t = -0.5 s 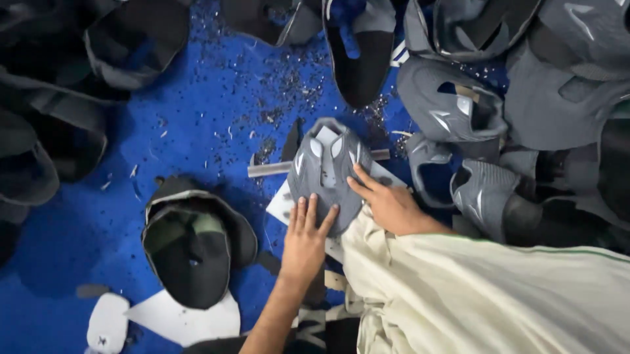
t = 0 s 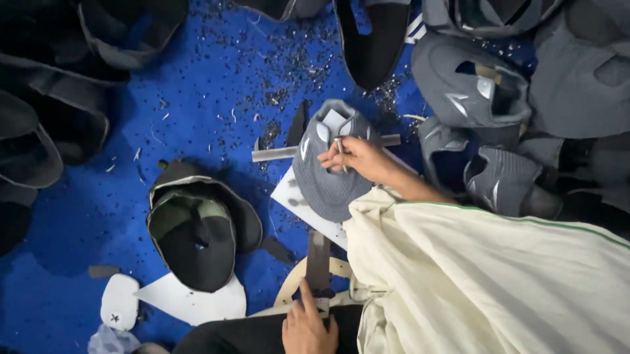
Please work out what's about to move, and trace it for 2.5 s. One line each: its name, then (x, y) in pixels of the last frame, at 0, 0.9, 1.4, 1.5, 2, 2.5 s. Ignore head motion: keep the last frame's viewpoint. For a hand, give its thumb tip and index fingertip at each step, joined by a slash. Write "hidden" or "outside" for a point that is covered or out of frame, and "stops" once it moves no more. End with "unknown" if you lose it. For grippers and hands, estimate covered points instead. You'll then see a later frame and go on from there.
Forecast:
flat metal bar with taped handle: (317, 275) (311, 220) (286, 333) (314, 258) (285, 320) (287, 306)
small metal hole punch: (342, 153) (354, 146) (343, 152) (339, 165) (345, 140) (344, 133)
left hand: (338, 329)/(300, 284) (333, 265)/(314, 256) (283, 335)/(292, 319) (329, 250)/(317, 248) (332, 270)/(307, 264) (335, 247)/(311, 239)
right hand: (335, 154)/(333, 155) (345, 148)/(338, 148) (337, 156)/(332, 155) (341, 162)/(328, 156) (338, 147)/(334, 147) (339, 138)/(334, 138)

